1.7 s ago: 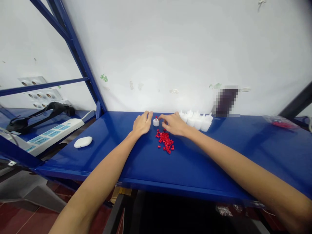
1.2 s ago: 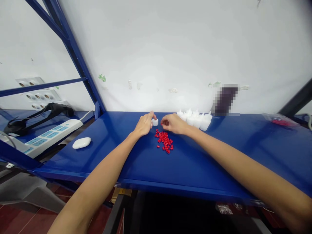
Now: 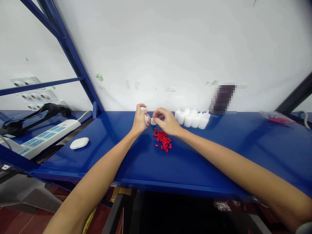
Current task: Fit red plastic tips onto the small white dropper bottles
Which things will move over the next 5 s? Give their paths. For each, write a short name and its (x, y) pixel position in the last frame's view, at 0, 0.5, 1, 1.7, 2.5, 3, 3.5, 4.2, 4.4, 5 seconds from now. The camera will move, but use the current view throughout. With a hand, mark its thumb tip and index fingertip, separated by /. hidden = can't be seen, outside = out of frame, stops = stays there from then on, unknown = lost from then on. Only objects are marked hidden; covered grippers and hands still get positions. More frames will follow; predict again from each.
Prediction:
small white dropper bottle: (146, 118) hidden hidden (148, 124) (149, 124) (148, 123) hidden hidden hidden (154, 118)
left hand: (146, 109)/(147, 107) (146, 112)/(149, 114) (147, 117)/(147, 121) (148, 113)/(151, 120) (149, 110)/(156, 113) (149, 109)/(153, 118) (151, 112)/(151, 122) (152, 112)/(157, 116) (155, 115)/(157, 121) (154, 116)/(156, 123)
right hand: (154, 119)/(151, 118) (157, 119)/(152, 112) (162, 122)/(155, 120) (155, 122)/(154, 123) (151, 114)/(152, 116) (149, 117)/(147, 120) (154, 116)/(150, 110) (160, 116)/(154, 114) (165, 119)/(162, 119) (169, 115)/(167, 116)

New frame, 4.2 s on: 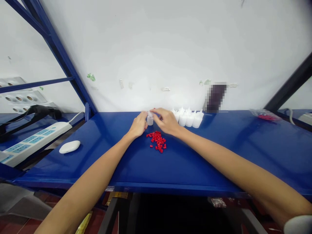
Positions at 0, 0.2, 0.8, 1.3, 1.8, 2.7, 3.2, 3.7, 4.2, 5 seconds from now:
small white dropper bottle: hidden hidden hidden (171, 118) (165, 120) (155, 117) (149, 121) (148, 122) (141, 113) (139, 114)
left hand: (147, 112)/(151, 117) (149, 115)/(152, 121) (148, 117)/(151, 123) (151, 117)/(150, 119) (149, 114)/(146, 118) (151, 114)/(151, 118) (148, 108)/(154, 122) (149, 109)/(154, 121) (144, 112)/(145, 117) (145, 114)/(143, 114)
right hand: (154, 116)/(149, 114) (160, 119)/(157, 119) (163, 115)/(162, 117) (171, 116)/(170, 113) (165, 124)/(162, 117) (154, 122)/(155, 113) (153, 124)/(147, 116) (154, 124)/(145, 118) (155, 124)/(149, 115) (143, 130)/(142, 133)

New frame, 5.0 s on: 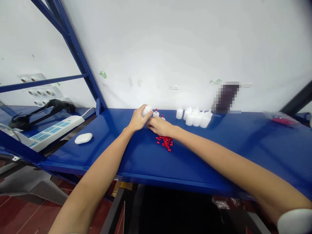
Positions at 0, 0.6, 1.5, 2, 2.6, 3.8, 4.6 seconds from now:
small white dropper bottle: (147, 110) (155, 117) (156, 117) hidden hidden (155, 121) (155, 121)
left hand: (153, 111)/(151, 111) (157, 116)/(156, 122) (159, 110)/(152, 123) (155, 110)/(154, 124) (155, 111)/(153, 123) (158, 112)/(153, 126) (158, 113)/(153, 126)
right hand: (150, 127)/(148, 129) (163, 113)/(165, 111) (162, 123)/(159, 115) (166, 118)/(164, 107) (166, 123)/(161, 118) (166, 128)/(162, 130) (166, 128)/(164, 131)

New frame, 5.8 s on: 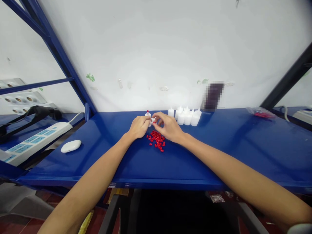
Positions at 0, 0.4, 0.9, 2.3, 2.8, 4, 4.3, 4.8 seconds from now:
left hand: (149, 120)/(152, 125) (154, 119)/(150, 126) (145, 110)/(148, 124) (145, 113)/(145, 122) (145, 114)/(147, 120) (154, 119)/(152, 130) (159, 125)/(154, 128) (156, 125)/(155, 130)
right hand: (155, 124)/(151, 119) (154, 124)/(153, 118) (151, 130)/(144, 121) (155, 115)/(151, 116) (159, 114)/(153, 111) (157, 126)/(155, 123) (158, 127)/(154, 120) (156, 127)/(151, 127)

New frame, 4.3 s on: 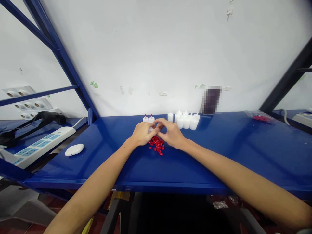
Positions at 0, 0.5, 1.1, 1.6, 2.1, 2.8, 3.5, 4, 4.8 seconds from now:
small white dropper bottle: (151, 130) hidden hidden hidden hidden hidden (150, 131) (152, 129) (156, 127)
left hand: (159, 129)/(154, 132) (156, 129)/(155, 134) (151, 124)/(147, 131) (152, 124)/(148, 131) (152, 124)/(148, 131) (154, 124)/(148, 132) (154, 122)/(154, 136) (154, 125)/(151, 132) (147, 118)/(147, 125)
right hand: (158, 131)/(154, 124) (156, 132)/(151, 131) (154, 140)/(153, 136) (152, 159)/(151, 162) (157, 152)/(162, 152) (163, 161)/(163, 163) (151, 128)/(152, 126) (152, 128)/(153, 126) (156, 134)/(154, 127)

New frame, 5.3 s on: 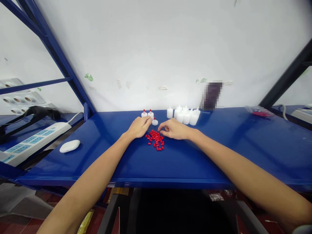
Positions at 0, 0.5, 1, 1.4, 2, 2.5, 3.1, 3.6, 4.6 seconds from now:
left hand: (152, 119)/(151, 126) (151, 117)/(153, 124) (151, 116)/(154, 113) (151, 120)/(152, 115) (144, 110)/(147, 112) (144, 111)/(146, 120) (145, 113)/(144, 122) (147, 116)/(147, 124) (147, 120)/(148, 112)
right hand: (162, 133)/(159, 133) (160, 132)/(159, 133) (151, 121)/(152, 120) (151, 124)/(152, 122) (156, 124)/(150, 111) (154, 129)/(152, 120) (159, 126)/(152, 127) (157, 130)/(153, 131) (155, 126)/(153, 122)

